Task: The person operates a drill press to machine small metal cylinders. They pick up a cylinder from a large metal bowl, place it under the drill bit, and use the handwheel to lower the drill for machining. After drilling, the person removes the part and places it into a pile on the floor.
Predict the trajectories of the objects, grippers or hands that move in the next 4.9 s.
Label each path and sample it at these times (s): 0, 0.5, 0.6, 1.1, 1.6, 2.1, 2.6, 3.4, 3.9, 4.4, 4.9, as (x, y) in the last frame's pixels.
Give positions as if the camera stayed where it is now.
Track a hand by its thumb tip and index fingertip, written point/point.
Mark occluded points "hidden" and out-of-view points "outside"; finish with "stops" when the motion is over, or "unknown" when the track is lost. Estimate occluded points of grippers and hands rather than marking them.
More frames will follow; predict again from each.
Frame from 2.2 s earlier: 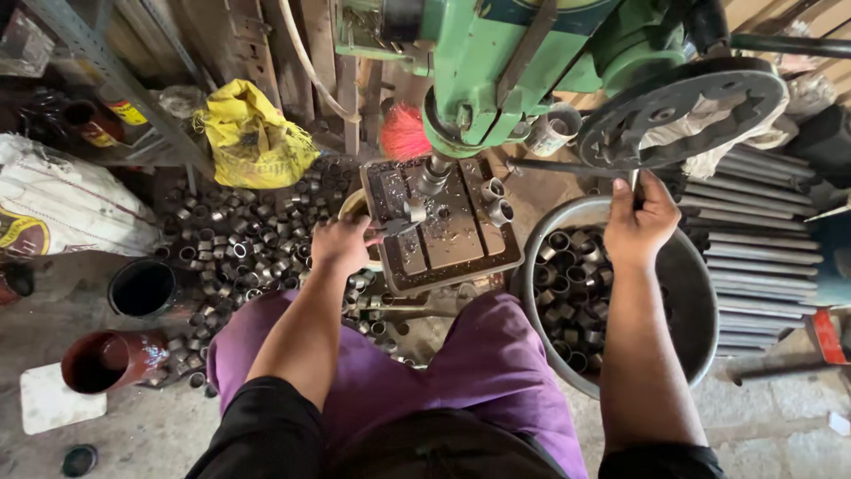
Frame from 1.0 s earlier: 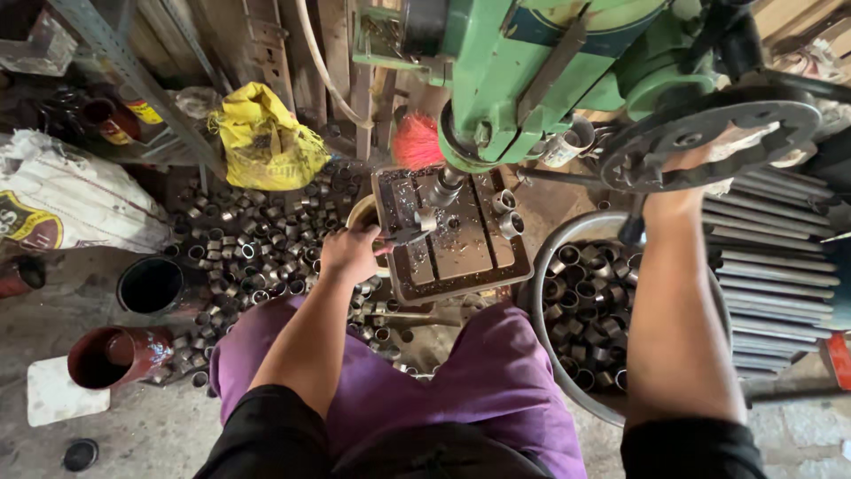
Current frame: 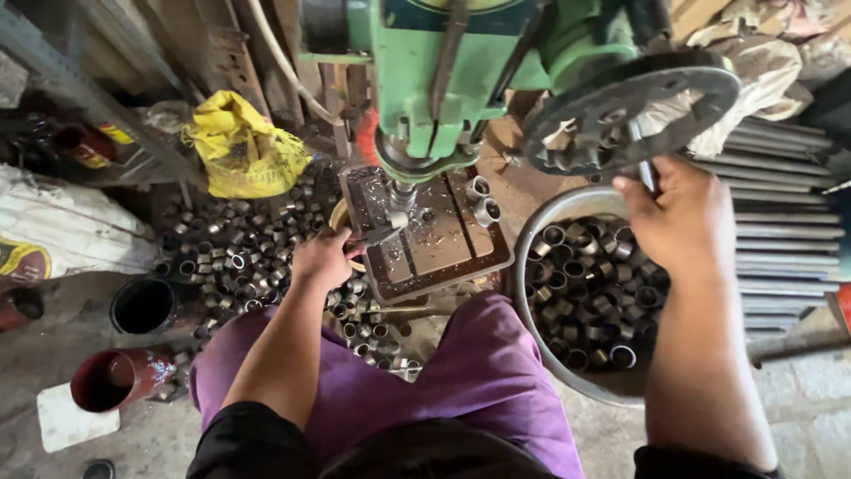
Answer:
red-handled pliers: (372, 238) (366, 239) (366, 238) (367, 241) (368, 234) (317, 252) (268, 269) (419, 295) (421, 299) (386, 276) (368, 245)
black handwheel with lever handles: (629, 113) (623, 110) (623, 109) (623, 110) (617, 130) stops
small metal cylinder: (398, 220) (393, 219) (393, 219) (392, 221) (396, 211) (350, 226) hidden hidden hidden hidden hidden
small metal cylinder: hidden hidden hidden hidden hidden hidden (570, 306) (498, 275) (471, 292) (415, 256) (393, 225)
left hand: (357, 251)/(347, 238) (352, 253)/(343, 243) (355, 249)/(342, 242) (354, 248)/(341, 242) (355, 246)/(345, 234) (295, 275)/(295, 257) (266, 280)/(241, 285) (384, 332)/(413, 313) (384, 332)/(401, 315) (369, 284)/(362, 269) (353, 258)/(344, 245)
right hand: (621, 184)/(626, 170) (618, 185)/(617, 175) (617, 184)/(616, 180) (580, 180)/(581, 180) (709, 201)/outside (591, 280)/(592, 279) (551, 294)/(559, 292) (516, 264)/(499, 261) (483, 270)/(480, 292) (500, 273)/(492, 270) (730, 175)/(739, 168)

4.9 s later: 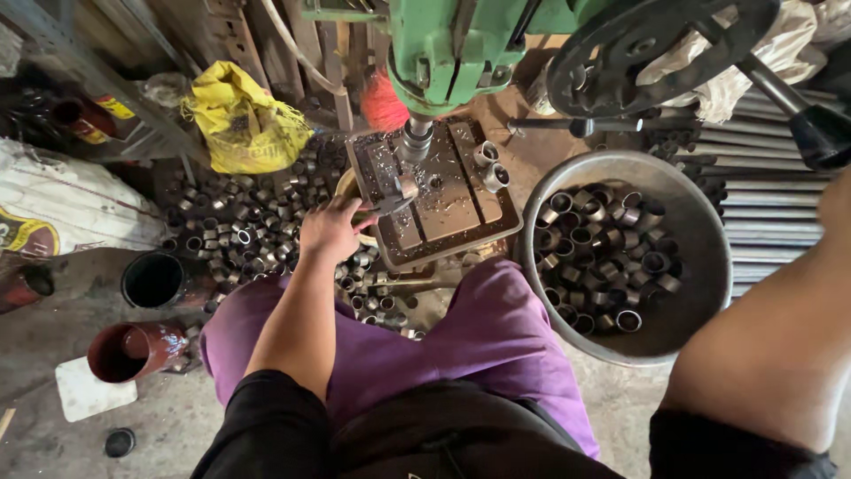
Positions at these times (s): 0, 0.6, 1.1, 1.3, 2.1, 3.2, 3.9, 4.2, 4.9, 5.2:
black handwheel with lever handles: (658, 48) (670, 46) (656, 46) (661, 50) (665, 49) (648, 51) (649, 54) (652, 54) (677, 60) (666, 55)
right hand: (764, 107)/(774, 99) (646, 143)/(641, 129) (628, 129)/(631, 142) (630, 128)/(636, 141) (656, 137)/(654, 133) (619, 126)/(617, 127) (611, 126)/(612, 128) (611, 98)/(603, 109) (720, 19)/outside (648, 130)/(682, 111)

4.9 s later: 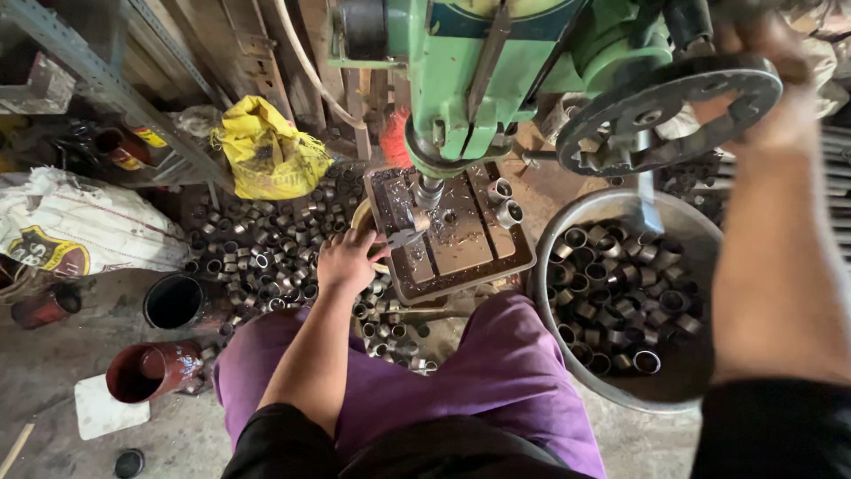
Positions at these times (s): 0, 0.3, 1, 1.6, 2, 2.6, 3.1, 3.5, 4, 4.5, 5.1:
red-handled pliers: (396, 239) (395, 240) (394, 239) (394, 242) (393, 232) (387, 231) (394, 230) (378, 250) (321, 272) (290, 280) (446, 306)
black handwheel with lever handles: (668, 114) (654, 113) (655, 108) (650, 109) (649, 134) stops
small metal cylinder: (420, 221) (417, 222) (417, 221) (417, 223) (415, 203) (408, 202) (415, 198) (391, 220) (332, 244) hidden hidden
small metal cylinder: hidden hidden hidden hidden hidden hidden hidden hidden (591, 306) (600, 297) (514, 286)
left hand: (387, 248)/(369, 240) (384, 251)/(367, 239) (386, 248)/(368, 239) (385, 252)/(367, 241) (373, 265)/(362, 230) (376, 258)/(362, 241) (384, 254)/(368, 220) (367, 284)/(366, 253) (317, 307)/(320, 278) (304, 293)/(279, 278) (411, 339)/(433, 305)
right hand: (713, 72)/(724, 43) (644, 177)/(678, 159) (643, 174)/(650, 178) (679, 198)/(713, 174) (815, 282)/outside (633, 325)/(643, 318) (577, 330)/(585, 329) (609, 316)/(610, 308) (600, 307)/(598, 289) (607, 298)/(604, 280) (526, 298)/(524, 282)

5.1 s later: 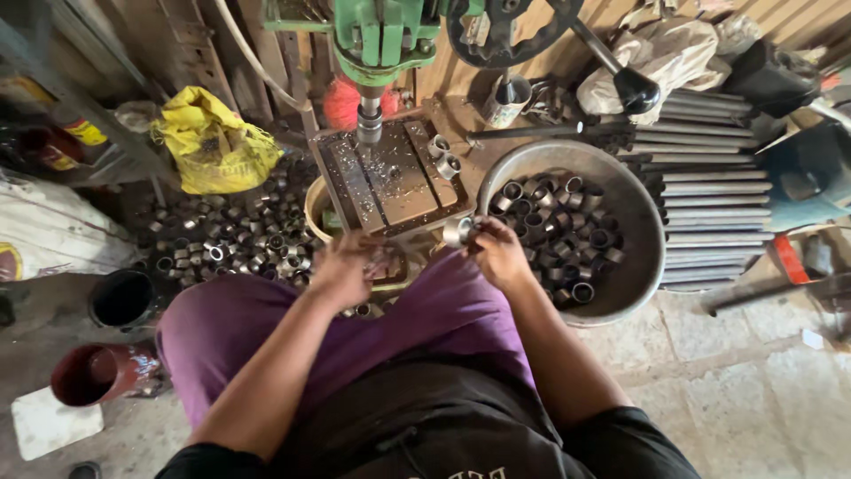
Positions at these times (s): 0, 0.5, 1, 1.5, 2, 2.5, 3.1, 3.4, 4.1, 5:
red-handled pliers: (396, 253) (398, 258) (404, 257) (403, 265) (400, 269) (401, 269) (390, 252) (367, 216) (350, 201) (347, 197)
black handwheel with lever handles: (512, 11) (512, 11) (512, 11) (512, 11) (512, 11) (512, 11) (512, 11) (512, 11) (554, 27) (546, 32)
small metal cylinder: (459, 233) (448, 236) (448, 237) (440, 234) (433, 240) (431, 241) (420, 232) (391, 197) (369, 180) (368, 178)
left hand: (364, 285)/(384, 253) (367, 292)/(388, 262) (375, 307)/(391, 267) (380, 310)/(392, 287) (379, 313)/(391, 299) (385, 308)/(390, 300) (359, 291)/(377, 271) (337, 235)/(337, 214) (339, 213)/(323, 202) (337, 210)/(321, 200)
right hand: (471, 243)/(468, 228) (469, 232)/(457, 222) (465, 238)/(460, 221) (448, 251)/(453, 228) (440, 256)/(442, 238) (438, 257)/(439, 240) (442, 256)/(451, 229) (511, 211)/(517, 204) (582, 98)/(578, 79) (544, 108)/(547, 97)

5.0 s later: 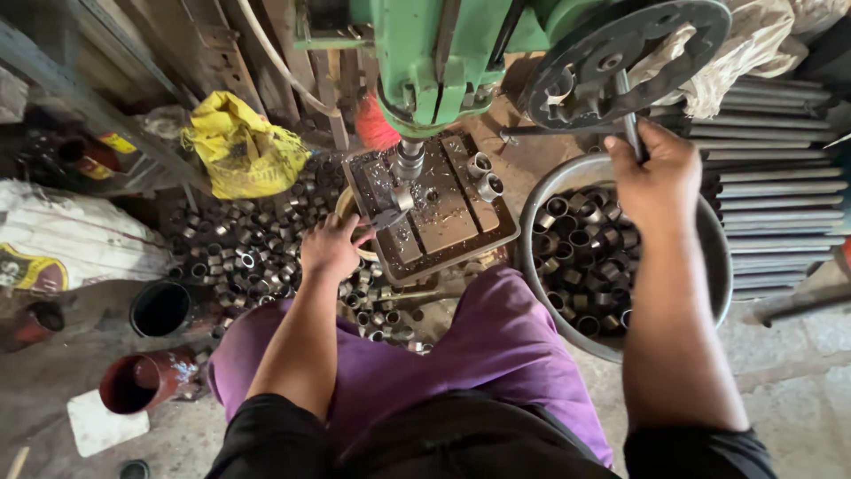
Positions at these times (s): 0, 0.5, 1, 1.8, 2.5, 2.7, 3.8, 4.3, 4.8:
black handwheel with lever handles: (625, 63) (621, 65) (598, 60) (597, 61) (626, 62) (633, 64) (639, 66) (618, 62) (611, 60)
right hand: (611, 140)/(615, 128) (624, 147)/(629, 134) (599, 132)/(605, 127) (592, 131)/(600, 120) (594, 134)/(598, 131) (599, 132)/(593, 150) (649, 106)/(658, 98) (630, 146)/(632, 116) (598, 141)/(595, 130)

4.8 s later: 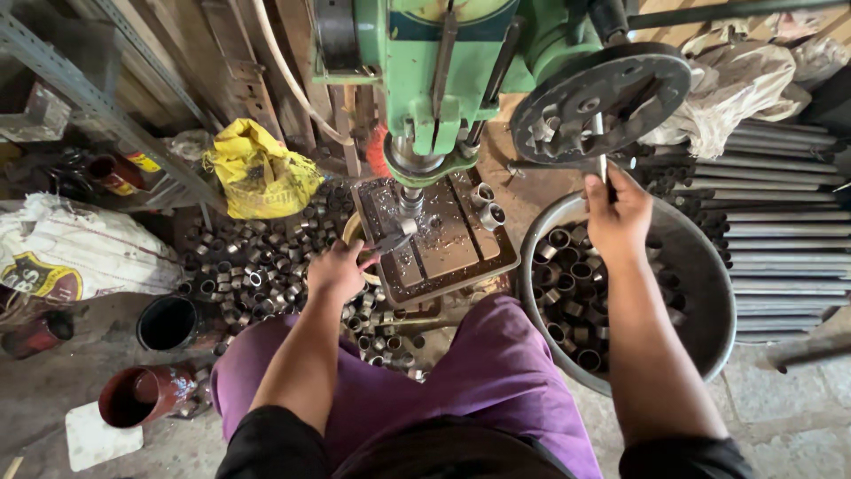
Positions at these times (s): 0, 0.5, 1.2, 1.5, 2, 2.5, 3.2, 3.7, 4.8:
red-handled pliers: (384, 245) (383, 247) (320, 264) (296, 270) (365, 273) (433, 319) (435, 320) (428, 303) (385, 250)
black handwheel with lever handles: (600, 105) (602, 108) (602, 108) (602, 108) (602, 108) (602, 108) (602, 108) (602, 108) (625, 109)
small metal cylinder: (407, 226) (401, 221) (345, 238) hidden hidden hidden hidden hidden hidden
small metal cylinder: hidden hidden hidden (564, 269) (549, 270) (483, 292) (474, 295) (462, 284) (406, 228)
left hand: (369, 261)/(359, 246) (368, 267)/(356, 250) (312, 282)/(305, 274) (302, 284)/(287, 270) (346, 299)/(353, 289) (402, 346)/(427, 337) (407, 365)/(431, 348) (401, 347)/(416, 335) (376, 260)/(364, 248)
right hand: (590, 177)/(588, 166) (688, 190)/(835, 160) (550, 279)/(549, 261) (558, 278)/(563, 264) (574, 266)/(554, 243) (485, 313)/(494, 246) (472, 314)/(485, 270) (466, 314)/(486, 261) (653, 162)/(654, 159)

